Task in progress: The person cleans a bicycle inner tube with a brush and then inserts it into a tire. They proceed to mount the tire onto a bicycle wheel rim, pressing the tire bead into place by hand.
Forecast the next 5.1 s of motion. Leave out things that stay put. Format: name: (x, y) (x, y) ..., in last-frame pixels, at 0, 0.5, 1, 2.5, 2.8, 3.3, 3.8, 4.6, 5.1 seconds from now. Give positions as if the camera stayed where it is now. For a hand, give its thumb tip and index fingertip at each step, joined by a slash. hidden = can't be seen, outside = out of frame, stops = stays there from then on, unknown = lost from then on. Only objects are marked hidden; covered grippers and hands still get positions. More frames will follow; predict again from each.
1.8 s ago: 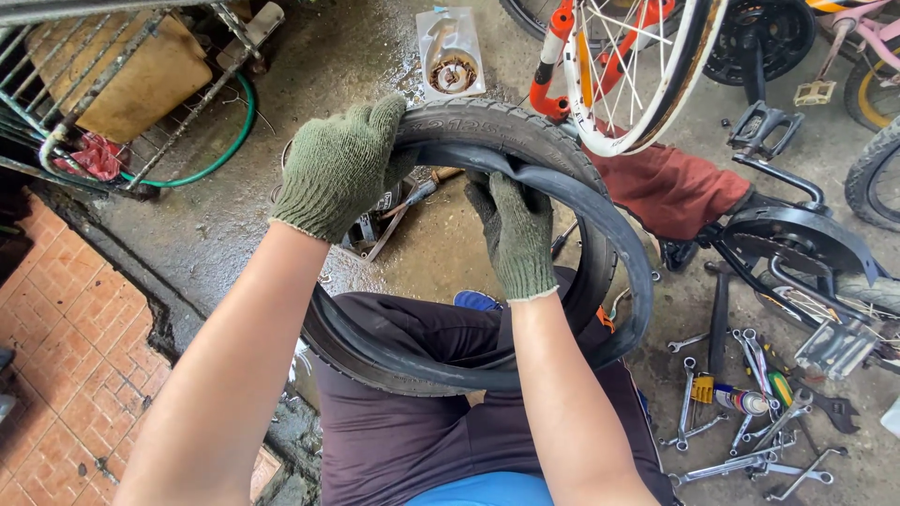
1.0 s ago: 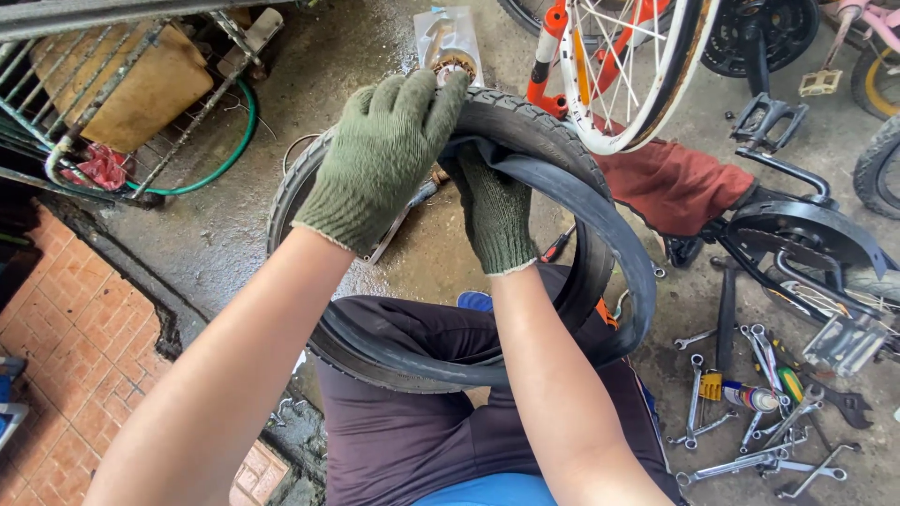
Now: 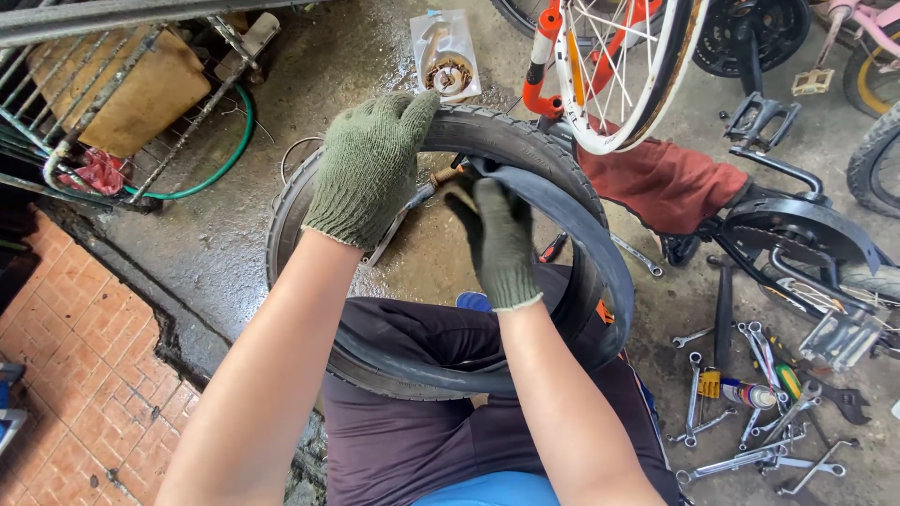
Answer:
black treaded bicycle tire: (475, 131) (479, 130) (474, 127) (417, 149) (409, 150) (403, 148) (408, 141) (417, 142) (425, 147)
dark gray rubber inner tube: (562, 211) (571, 217) (565, 226) (509, 166) (491, 159) (497, 145) (505, 142) (538, 153) (520, 179)
left hand: (412, 141)/(430, 93) (402, 140)/(428, 94) (395, 137)/(423, 91) (320, 271)/(318, 215) (342, 244)/(320, 166) (345, 231)/(337, 156) (341, 216)/(339, 145) (339, 207)/(347, 147) (342, 206)/(346, 148)
right hand: (472, 181)/(466, 170) (501, 177)/(512, 156) (499, 168)/(498, 158) (339, 217)/(345, 199) (341, 224)/(335, 213) (462, 149)/(450, 157) (445, 152)/(461, 137) (434, 201)/(429, 175) (407, 176)/(422, 160)

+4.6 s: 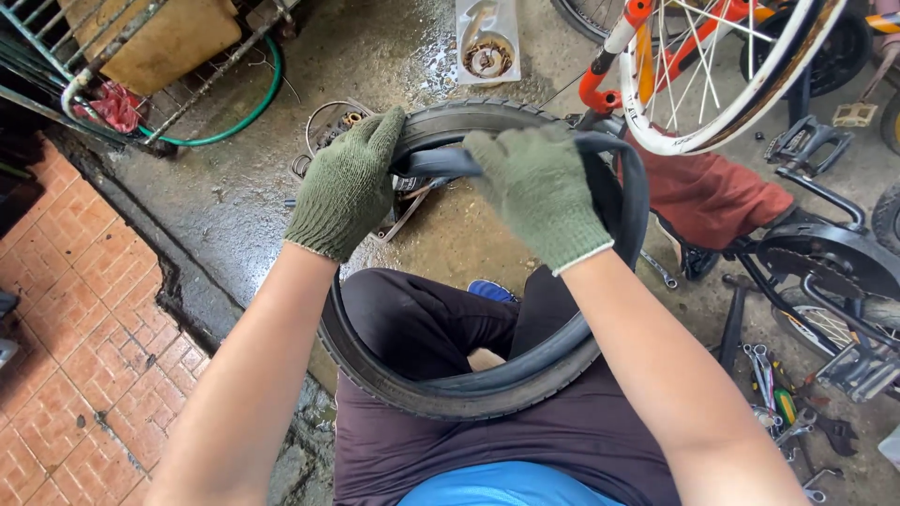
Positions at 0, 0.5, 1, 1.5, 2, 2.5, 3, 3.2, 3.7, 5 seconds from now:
black treaded bicycle tire: (471, 117) (480, 123) (481, 126) (487, 121) (489, 117) (478, 123) (473, 135) (477, 130) (470, 133) (497, 139)
dark gray rubber inner tube: (598, 145) (578, 169) (530, 169) (583, 183) (450, 214) (489, 157) (512, 183) (510, 174) (500, 168) (514, 183)
left hand: (380, 173)/(399, 112) (384, 172)/(400, 112) (387, 178)/(392, 119) (389, 174)/(397, 114) (395, 164)/(404, 108) (383, 173)/(389, 116) (386, 180)/(384, 135) (381, 177)/(381, 133) (383, 181)/(375, 134) (426, 146)/(456, 104)
right hand: (481, 180)/(480, 152) (462, 151)/(478, 136) (526, 196)/(551, 144) (485, 167)/(502, 155) (473, 137)/(469, 144) (471, 170)/(485, 152) (514, 211)/(531, 194) (519, 203)/(536, 170) (535, 190)/(559, 130) (552, 204)/(551, 148)

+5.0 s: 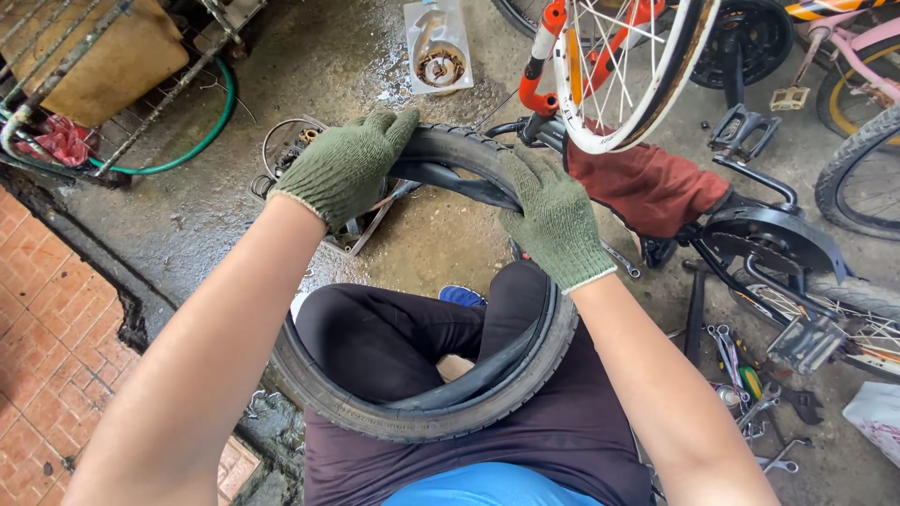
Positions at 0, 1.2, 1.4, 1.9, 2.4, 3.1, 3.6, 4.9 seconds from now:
black treaded bicycle tire: (450, 146) (422, 139) (420, 140) (428, 142) (442, 141) (433, 134) (444, 142) (420, 145)
dark gray rubber inner tube: (471, 188) (468, 204) (465, 197) (486, 195) (484, 196) (467, 183) (504, 196) (462, 194)
left hand: (380, 157)/(406, 115) (357, 149)/(354, 126) (357, 156)/(361, 124) (382, 163)/(383, 113) (388, 163)/(421, 103) (397, 141)/(394, 97) (407, 152)/(410, 129) (378, 154)/(373, 127)
right hand: (511, 206)/(502, 152) (423, 201)/(433, 196) (400, 176)/(407, 177) (437, 152)/(425, 165) (408, 182)/(410, 160) (432, 184)/(443, 171) (470, 162)/(470, 153) (424, 189)/(437, 174)

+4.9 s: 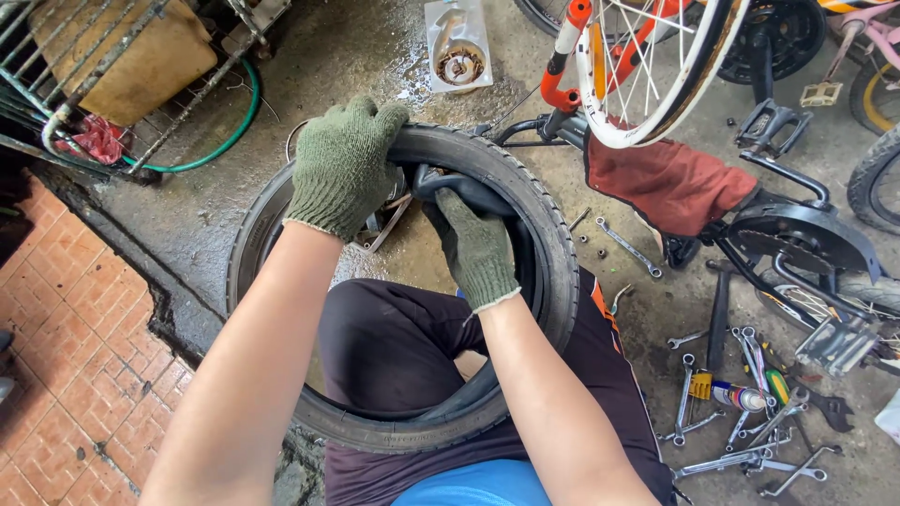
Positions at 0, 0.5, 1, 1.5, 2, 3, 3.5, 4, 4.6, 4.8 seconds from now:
black treaded bicycle tire: (436, 145) (466, 128) (442, 144) (445, 140) (424, 158) (442, 145) (454, 152) (495, 120) stops
dark gray rubber inner tube: (478, 194) (546, 184) (457, 172) (517, 185) (493, 203) (478, 180) (511, 194) (539, 161) (536, 172) (535, 176)
left hand: (394, 154)/(389, 127) (390, 160)/(401, 109) (348, 188)/(348, 143) (359, 188)/(359, 142) (317, 214)/(312, 180) (324, 211)/(316, 173) (345, 210)/(340, 167) (362, 238)/(354, 196) (398, 219)/(370, 128) (399, 206)/(380, 120)
right hand: (440, 189)/(453, 173) (483, 137)/(507, 135) (390, 193)/(409, 163) (420, 159)/(441, 145) (425, 195)/(444, 180) (438, 178)/(452, 174) (450, 169)/(464, 166) (446, 125)/(457, 121) (419, 149)/(426, 135) (416, 157)/(424, 141)

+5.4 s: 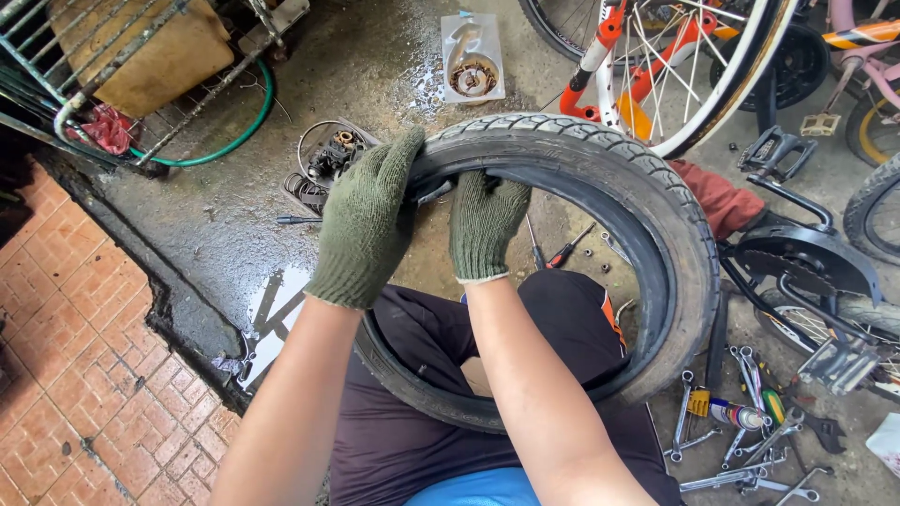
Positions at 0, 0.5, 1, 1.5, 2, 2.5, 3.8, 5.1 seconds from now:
black treaded bicycle tire: (532, 143) (529, 147) (521, 150) (531, 137) (500, 144) (518, 146) (513, 148) (528, 154)
dark gray rubber inner tube: (577, 195) (574, 202) (584, 213) (599, 205) (565, 212) (573, 218) stops
left hand: (421, 199)/(420, 130) (396, 190)/(399, 142) (383, 192)/(379, 148) (390, 213)/(378, 159) (411, 206)/(391, 123) (438, 175)/(455, 98) (406, 166)/(426, 102) (448, 176)/(448, 92)
right hand: (472, 164)/(492, 144) (463, 177)/(470, 161) (515, 200)/(538, 161) (534, 165)/(546, 155) (478, 156)/(516, 139) (524, 207)/(549, 172) (508, 182)/(522, 168) (495, 193)/(488, 181)

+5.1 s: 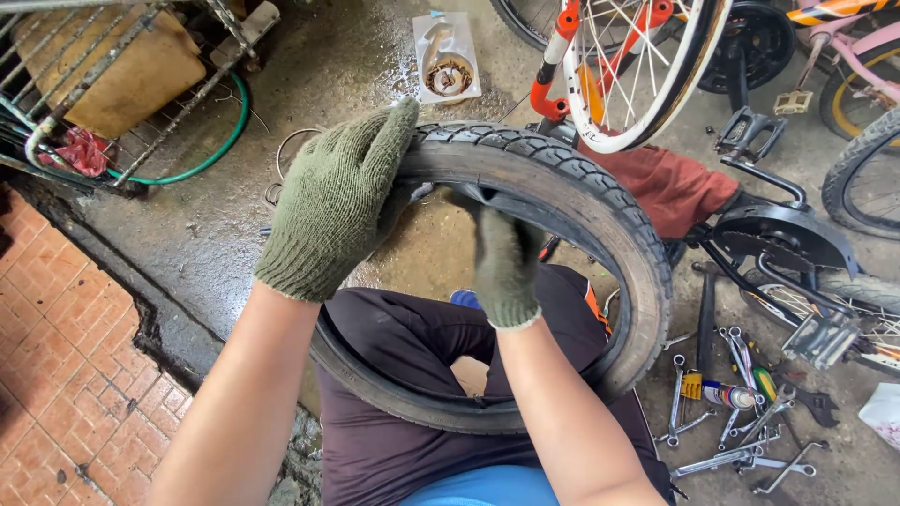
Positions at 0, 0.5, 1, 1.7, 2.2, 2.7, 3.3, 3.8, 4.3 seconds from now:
black treaded bicycle tire: (492, 157) (494, 155) (491, 154) (489, 143) (484, 138) (485, 154) (441, 211) (466, 280) (436, 278)
dark gray rubber inner tube: (548, 221) hidden hidden (564, 358) (559, 348) (543, 331) hidden hidden hidden
left hand: (415, 184)/(406, 101) (411, 183)/(409, 110) (393, 181)/(402, 112) (395, 176)/(396, 108) (389, 172)/(407, 103) (412, 221)/(397, 112) (372, 320)/(401, 253) (446, 377)/(468, 265) (389, 346)/(431, 287)
right hand: (468, 198)/(461, 186) (513, 184)/(532, 156) (524, 196)/(509, 158) (595, 266)/(631, 202) (585, 262)/(625, 204) (601, 261)/(627, 216) (554, 252)/(586, 232) (473, 288)/(491, 264) (474, 287)/(485, 265)

